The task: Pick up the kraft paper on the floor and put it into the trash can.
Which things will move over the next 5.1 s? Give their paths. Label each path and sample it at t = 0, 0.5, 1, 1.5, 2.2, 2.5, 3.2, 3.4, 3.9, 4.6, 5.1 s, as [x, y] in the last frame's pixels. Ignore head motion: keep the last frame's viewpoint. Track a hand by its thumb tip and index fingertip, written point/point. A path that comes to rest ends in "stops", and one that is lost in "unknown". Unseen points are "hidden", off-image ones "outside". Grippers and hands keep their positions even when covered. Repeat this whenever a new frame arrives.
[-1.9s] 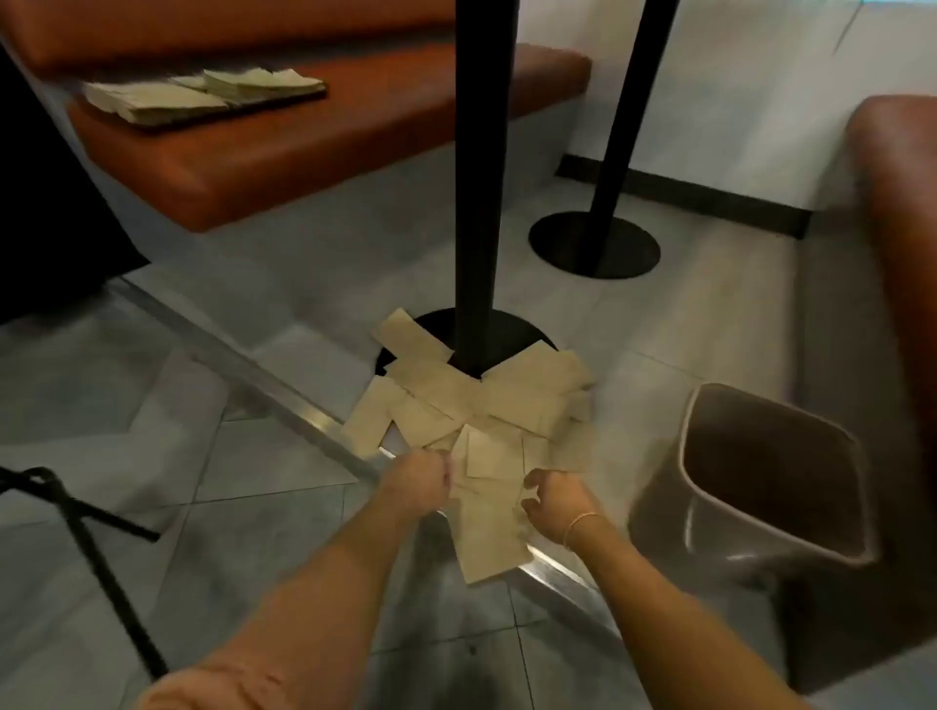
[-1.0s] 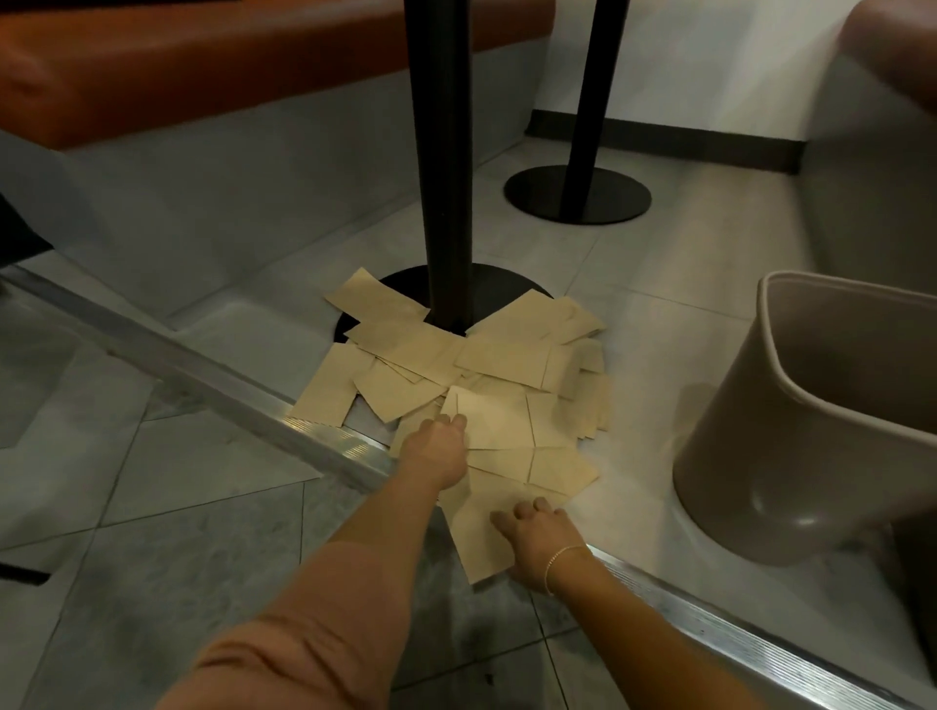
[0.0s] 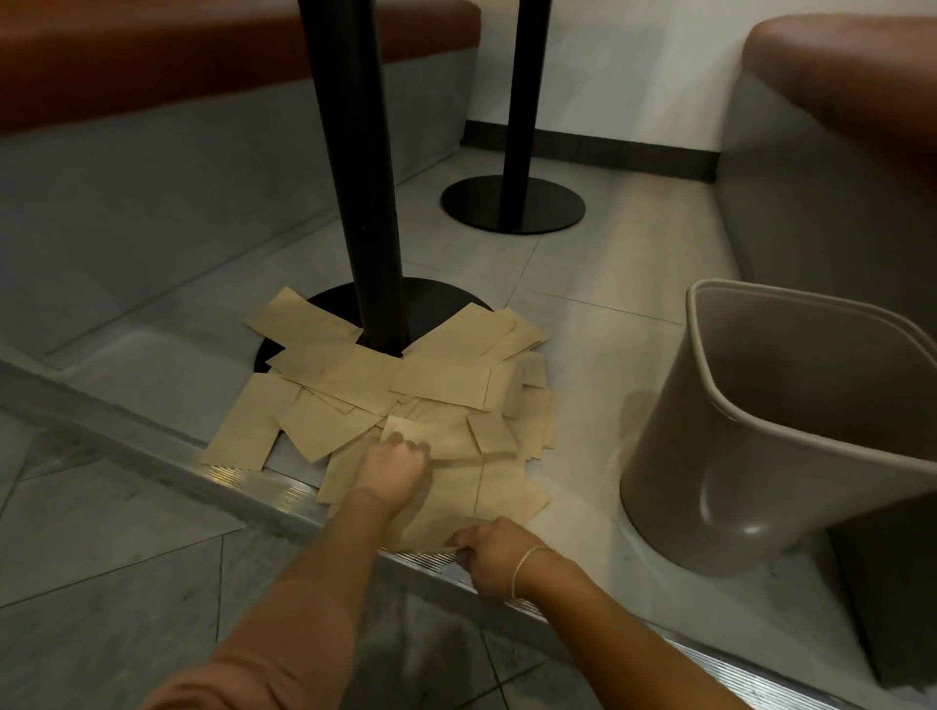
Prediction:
kraft paper bag: [439, 509] [492, 359] [837, 219] hidden hidden hidden hidden hidden hidden hidden hidden
kraft paper bag: [451, 430] [422, 366] [509, 277] [596, 247] [748, 375] hidden hidden hidden hidden hidden hidden
kraft paper bag: [498, 487] [498, 487] [498, 487] [498, 487] [498, 487] [498, 487] [454, 456] [468, 420] [505, 365] [851, 64] outside
kraft paper bag: hidden [480, 526] [480, 526] [480, 526] [480, 526] [480, 526] [480, 526] [480, 526] [477, 479] [504, 372] [645, 189]
left hand: [406, 454]/[417, 443] [381, 316]/[384, 314] [429, 208]/[461, 184] [507, 159]/[539, 155] [478, 348]/[476, 338] [439, 448]/[425, 425] [415, 434]/[387, 409] [391, 399]/[394, 409] [437, 444]/[412, 408] [474, 322]/[466, 322] [653, 141]/[643, 142]
right hand: [465, 547]/[447, 545] [554, 330]/[526, 311] [931, 143]/[885, 127] [651, 287]/[684, 195] [768, 278]/[820, 232] [571, 345]/[571, 303] [497, 475]/[506, 467] [529, 419]/[524, 413] [562, 362]/[541, 347] [770, 118]/[728, 69] outside

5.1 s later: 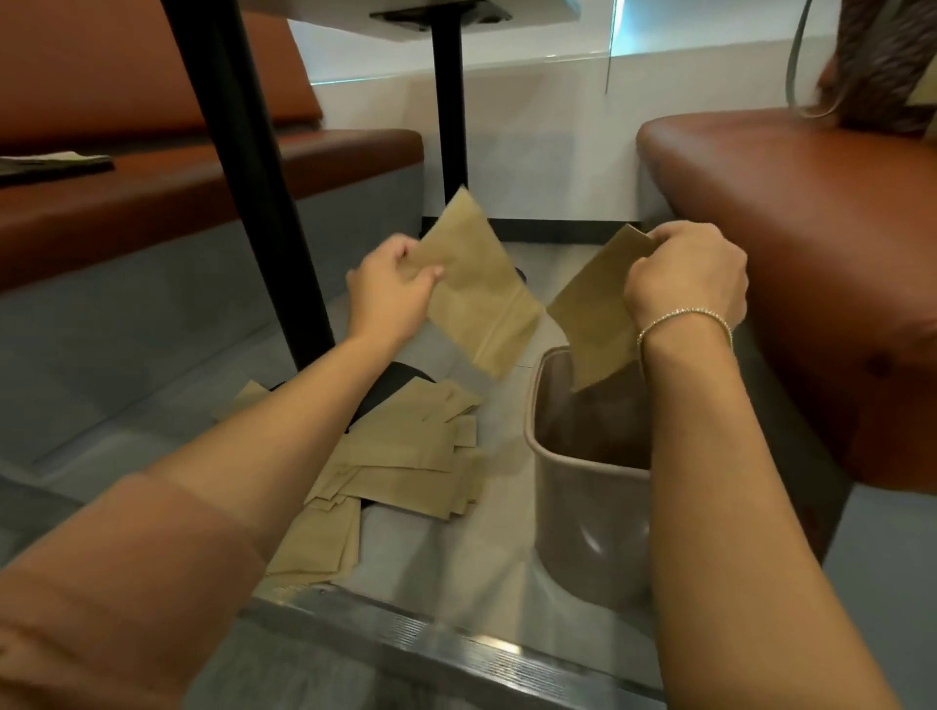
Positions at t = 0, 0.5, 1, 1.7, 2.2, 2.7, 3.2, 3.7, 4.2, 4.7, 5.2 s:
kraft paper bag: [476, 285] [558, 363] [684, 452] stops
kraft paper bag: [398, 445] [398, 445] [398, 445] [412, 450] [428, 439] [423, 407] [419, 357] [494, 282] [558, 298] [606, 426] hidden
kraft paper bag: [407, 489] [407, 489] [407, 489] [413, 489] [408, 469] [396, 468] [412, 359] [586, 294] hidden hidden hidden
left hand: [442, 264]/[435, 265] [536, 325]/[536, 314] [455, 368]/[451, 379] [408, 465]/[399, 445] [385, 448]/[389, 448] [361, 409]/[367, 415] [368, 360]/[373, 374] [416, 281]/[422, 290] [490, 281]/[497, 271] [447, 363]/[449, 359] [369, 438]/[367, 428]
right hand: [663, 255]/[646, 230] [575, 322]/[581, 305] [452, 344]/[462, 327] [437, 491]/[461, 478] [422, 469]/[431, 477] [440, 466]/[447, 451] [454, 337]/[447, 318] [637, 230]/[633, 209] [580, 257]/[553, 244] [559, 331]/[562, 313] [437, 432]/[434, 425]

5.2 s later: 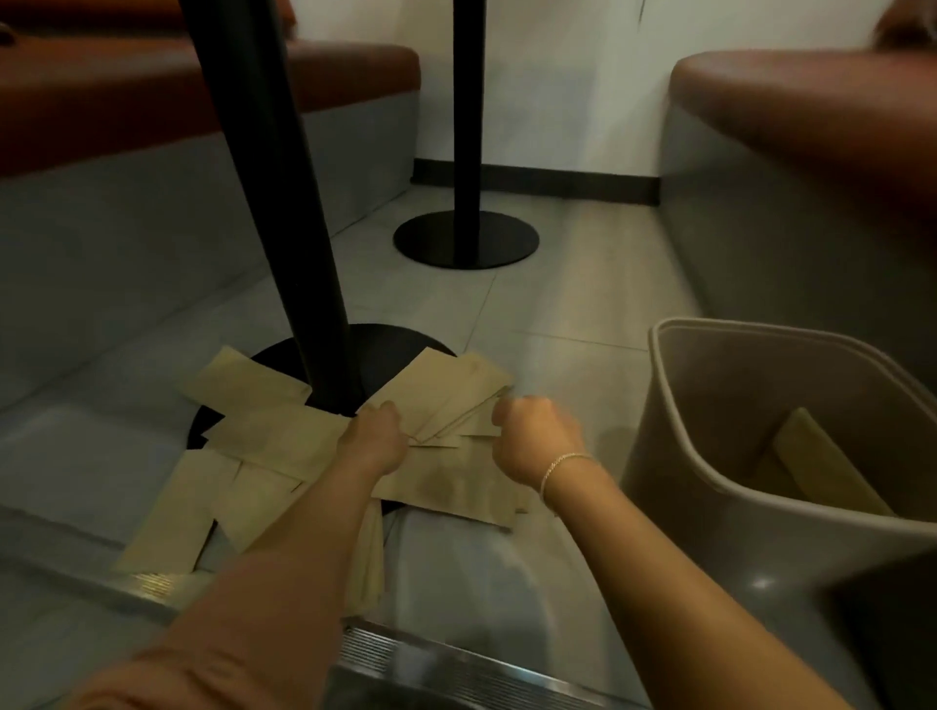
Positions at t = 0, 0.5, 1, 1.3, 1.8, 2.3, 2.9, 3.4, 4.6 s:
kraft paper bag: [417, 388] [414, 382] [436, 367] [456, 383] [481, 388] [494, 358] [527, 312] [915, 244] hidden
kraft paper bag: [466, 392] [466, 392] [466, 392] [466, 392] [423, 403] [425, 390] [393, 338] [545, 206] [756, 427]
left hand: [400, 429]/[394, 414] [422, 420]/[412, 397] [403, 374]/[406, 368] [381, 348]/[398, 351] [434, 435]/[414, 410] [389, 385]/[388, 389] [357, 300]/[359, 300] [452, 121]/[459, 108] [549, 331]/[552, 333]
right hand: [509, 429]/[498, 417] [490, 482]/[481, 473] [492, 458]/[487, 433] [485, 411]/[553, 361] [536, 396]/[522, 394] [548, 379]/[536, 378] [600, 288]/[579, 267] outside [779, 282]/[772, 259]

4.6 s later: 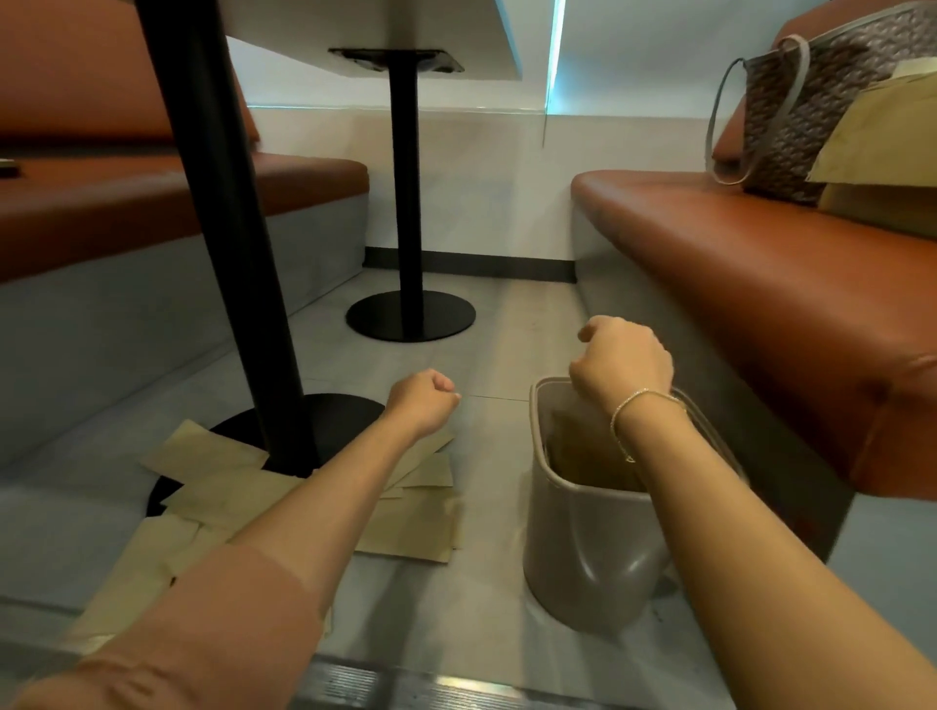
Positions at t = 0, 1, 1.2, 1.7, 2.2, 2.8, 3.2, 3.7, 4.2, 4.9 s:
kraft paper bag: [425, 449] [425, 449] [387, 441] [397, 441] [359, 426] [386, 366] [484, 303] [576, 308] [613, 456] hidden
kraft paper bag: [430, 471] [430, 471] [430, 471] [427, 469] [404, 462] [482, 367] [650, 429] hidden hidden hidden
left hand: [454, 389]/[457, 390] [390, 481]/[381, 458] [382, 481]/[376, 475] [367, 473]/[373, 469] [333, 419]/[337, 431] [340, 317]/[348, 325] [398, 256]/[408, 257] [474, 311]/[461, 295] [488, 405]/[475, 393] [335, 508]/[333, 505]
right hand: [578, 351]/[579, 337] [426, 509]/[423, 503] [423, 504]/[420, 488] [426, 500]/[422, 497] [424, 458]/[416, 459] [507, 312]/[489, 281] [599, 325]/[623, 302] [675, 295]/[646, 268] [625, 336]/[616, 325] [433, 531]/[431, 527]

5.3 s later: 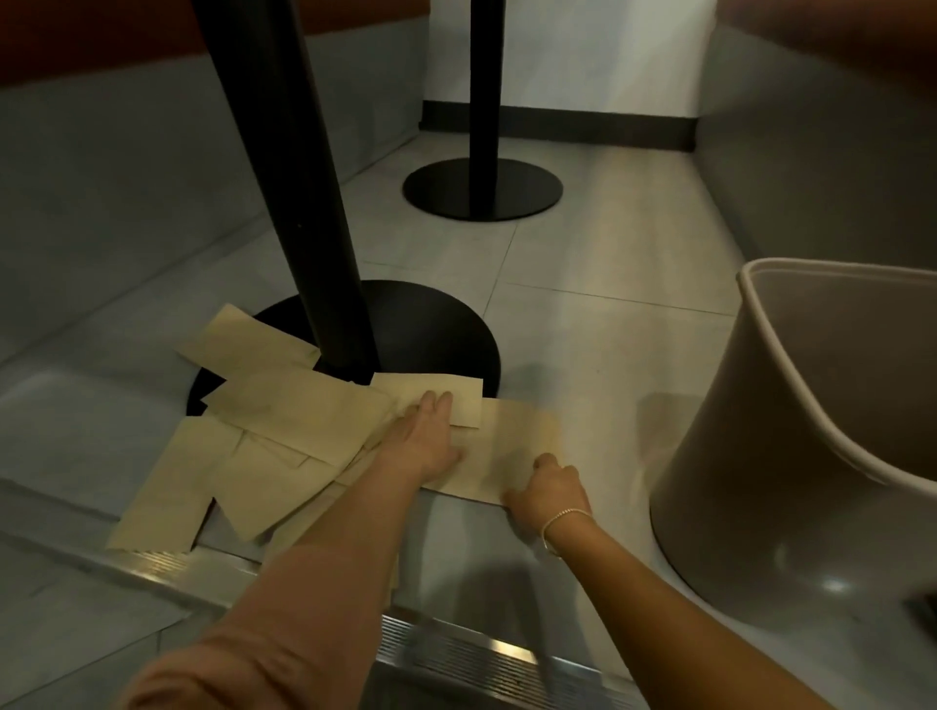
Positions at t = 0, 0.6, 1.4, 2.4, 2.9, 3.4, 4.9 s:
kraft paper bag: [430, 395] [427, 394] [465, 359] [784, 87] outside hidden hidden
kraft paper bag: [496, 451] [498, 452] [510, 394] outside hidden hidden hidden
kraft paper bag: hidden hidden [517, 491] [517, 491] [517, 491] [517, 491] [490, 432]
left hand: [465, 443]/[448, 386] [464, 411]/[444, 403] [436, 358]/[436, 382] outside outside [568, 320]/[574, 301] [403, 440]/[403, 437]
right hand: [507, 487]/[535, 464] [528, 467]/[552, 462] [554, 392]/[537, 355] outside outside [850, 230]/[808, 204] [535, 465]/[536, 450]

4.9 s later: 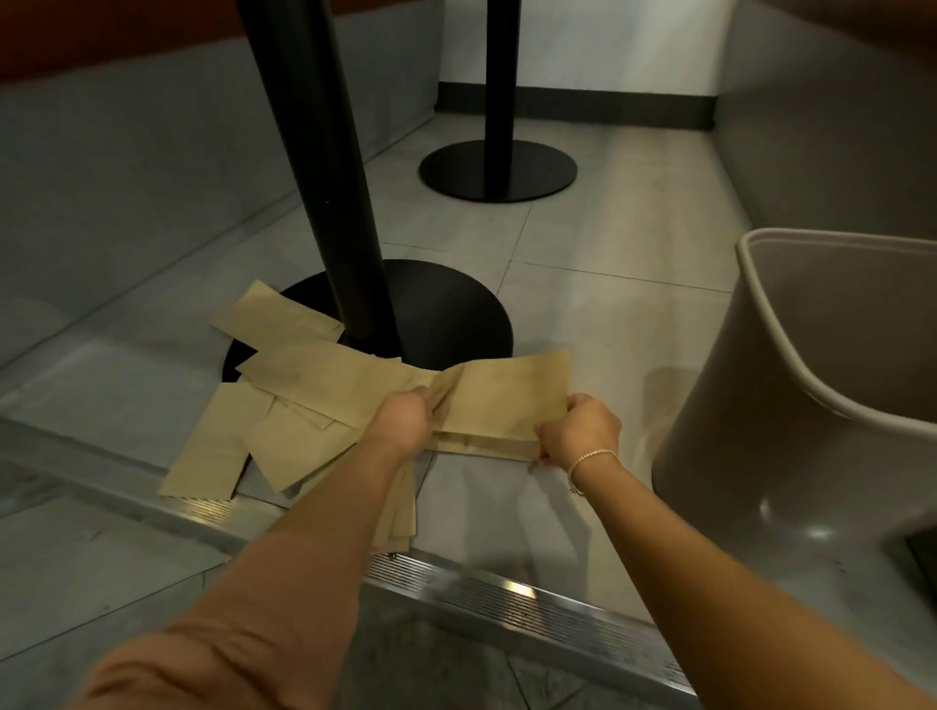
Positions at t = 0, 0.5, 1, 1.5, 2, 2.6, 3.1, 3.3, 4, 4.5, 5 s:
kraft paper bag: [502, 395] [555, 218] [598, 236] [545, 298] [562, 256] [674, 188] outside outside hidden hidden hidden
kraft paper bag: [488, 447] [488, 447] [488, 447] [508, 420] [484, 416] [462, 395] outside outside outside hidden hidden
left hand: [422, 404]/[422, 403] [461, 334]/[437, 322] [450, 427]/[434, 420] [459, 428]/[417, 405] [418, 387]/[414, 369] [418, 322]/[413, 328] outside outside [478, 382]/[475, 369] [515, 472]/[463, 423] [495, 470]/[462, 424]
right hand: [544, 427]/[545, 414] [626, 236]/[598, 247] [667, 245]/[633, 250] [603, 301]/[581, 299] [628, 255]/[603, 261] [753, 152]/[710, 153] outside outside [587, 343]/[575, 330] [503, 421]/[513, 420] [491, 409]/[495, 413]

